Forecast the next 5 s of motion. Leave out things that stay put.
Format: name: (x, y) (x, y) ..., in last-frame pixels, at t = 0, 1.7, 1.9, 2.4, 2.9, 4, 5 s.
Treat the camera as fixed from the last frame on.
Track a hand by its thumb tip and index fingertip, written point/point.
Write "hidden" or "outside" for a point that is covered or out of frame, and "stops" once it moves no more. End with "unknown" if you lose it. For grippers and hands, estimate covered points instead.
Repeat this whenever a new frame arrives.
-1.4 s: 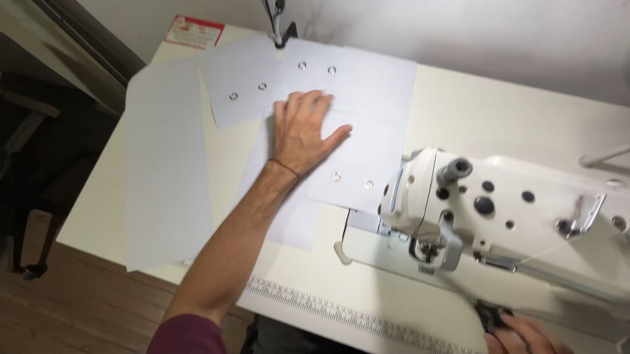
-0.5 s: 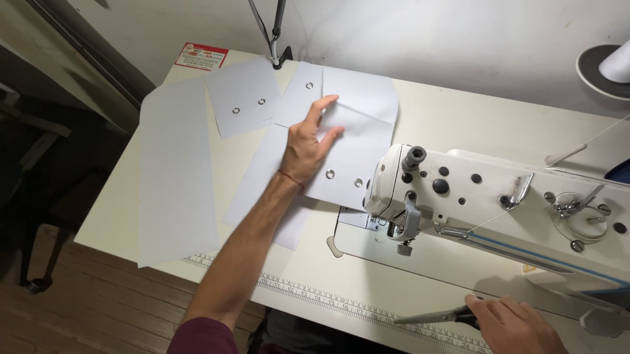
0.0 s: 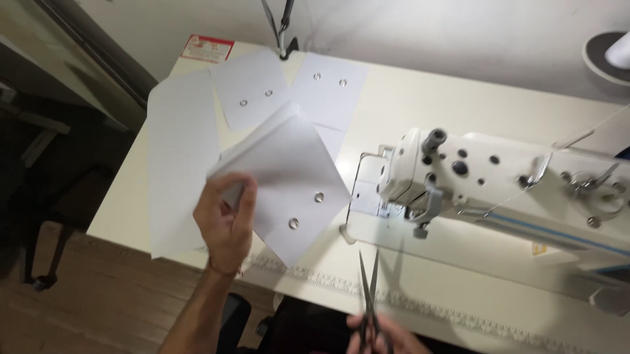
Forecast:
white fabric panel with eyelet pocket: (285, 177) (365, 323) (369, 316) (357, 284) (346, 285) (330, 268) (328, 268)

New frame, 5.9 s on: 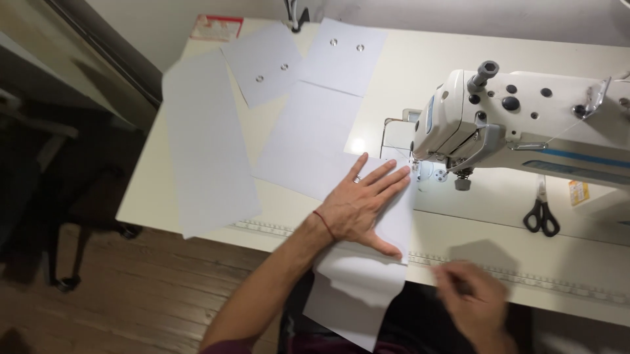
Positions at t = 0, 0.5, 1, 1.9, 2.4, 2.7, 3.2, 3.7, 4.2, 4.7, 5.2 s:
left hand: (397, 260)/(410, 175) (397, 262)/(410, 179) (396, 263)/(410, 180) (396, 263)/(409, 181) (397, 262)/(410, 184) (401, 254)/(405, 192) (398, 261)/(403, 197) (398, 264)/(403, 201) (398, 263)/(404, 201) (398, 262)/(401, 205) (396, 261)/(404, 208)
right hand: (439, 268)/(440, 269) (592, 251)/(598, 243) unknown

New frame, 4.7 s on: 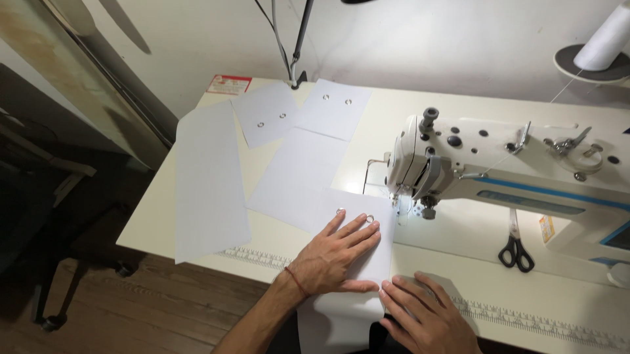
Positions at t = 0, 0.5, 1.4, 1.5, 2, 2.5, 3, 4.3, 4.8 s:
white fabric panel with eyelet pocket: (346, 285) (348, 281) (345, 266) (345, 264) (349, 253) (351, 245) (351, 239) (352, 225) (350, 225)
left hand: (377, 289)/(380, 235) (376, 288)/(383, 237) (376, 268)/(383, 219) (376, 267)/(382, 217) (378, 261)/(390, 193) (379, 252)/(389, 187) (381, 242)/(383, 184) (385, 211)/(396, 180) (384, 206)/(386, 182)
right hand: (380, 317)/(381, 295) (380, 317)/(382, 293) (376, 312)/(383, 274) (375, 312)/(382, 274) (374, 321)/(380, 284) (369, 322)/(376, 286) (363, 332)/(369, 290) (363, 316)/(374, 269) (422, 302)/(436, 262)

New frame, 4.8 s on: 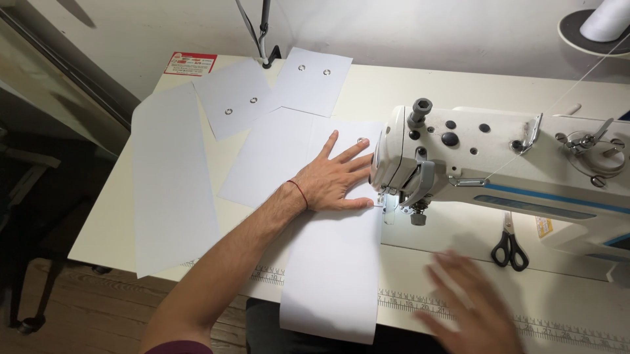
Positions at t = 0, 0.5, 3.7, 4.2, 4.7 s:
black-handled scissors: (509, 241) (509, 241) (377, 303) (321, 226) (359, 233)
white fabric panel with eyelet pocket: (335, 226) (335, 221) (269, 221) (285, 224) (286, 222)
left hand: (371, 205)/(373, 176) (373, 196)/(385, 158) (208, 190)/(209, 195) (207, 196)/(218, 186) (198, 181)/(203, 205)
right hand: (414, 313)/(428, 272) (541, 285)/(591, 270) (389, 296)/(368, 320) (334, 235)/(327, 242) (368, 254)/(355, 235)

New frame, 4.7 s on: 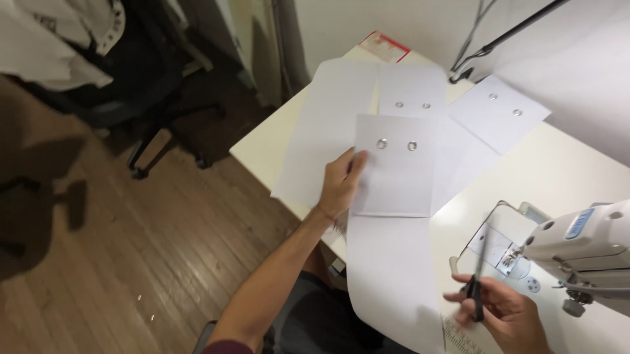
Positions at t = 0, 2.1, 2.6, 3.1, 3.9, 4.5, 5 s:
black-handled scissors: (476, 281) hidden (540, 345) stops
white fabric panel with eyelet pocket: (393, 226) (383, 231) (384, 262) (393, 298) (404, 329) (400, 218) (455, 157)
left hand: (365, 155)/(353, 175) (225, 244)/(220, 245) (361, 292)/(366, 297) (320, 350)/(335, 344) (388, 210)/(394, 210) (346, 217)/(376, 234) (409, 184)/(407, 149)

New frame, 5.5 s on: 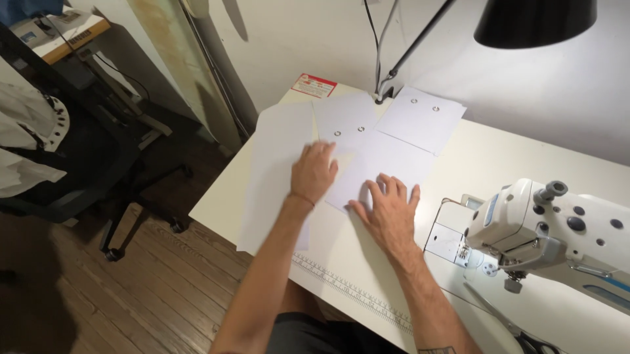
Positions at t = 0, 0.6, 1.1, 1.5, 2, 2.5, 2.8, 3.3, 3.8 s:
white fabric panel with eyelet pocket: (399, 162) (410, 166) (381, 197) stops
white fabric square with two eyelets: (345, 122) (347, 119) (362, 188) (366, 194) (350, 191) (400, 190) (363, 302) (351, 311) (342, 318)
long plain white fabric panel: (275, 175) (275, 175) (275, 175) (277, 179) (273, 191) (291, 228) (302, 260) (308, 251) (305, 252)
left hand: (337, 164)/(336, 145) (334, 142)/(334, 137) (330, 224)/(340, 214) (248, 254)/(260, 244) (231, 263)/(248, 255) (301, 293)/(313, 283) outside (311, 318)/(312, 294) (315, 323)/(308, 300)
right hand: (351, 204)/(366, 182) (341, 215)/(361, 197) (401, 172)/(364, 172) (383, 184)/(387, 176) (368, 179)/(372, 169) (411, 173)/(400, 178) (372, 267)/(367, 242) (365, 282)/(370, 247) (363, 276)/(367, 252)

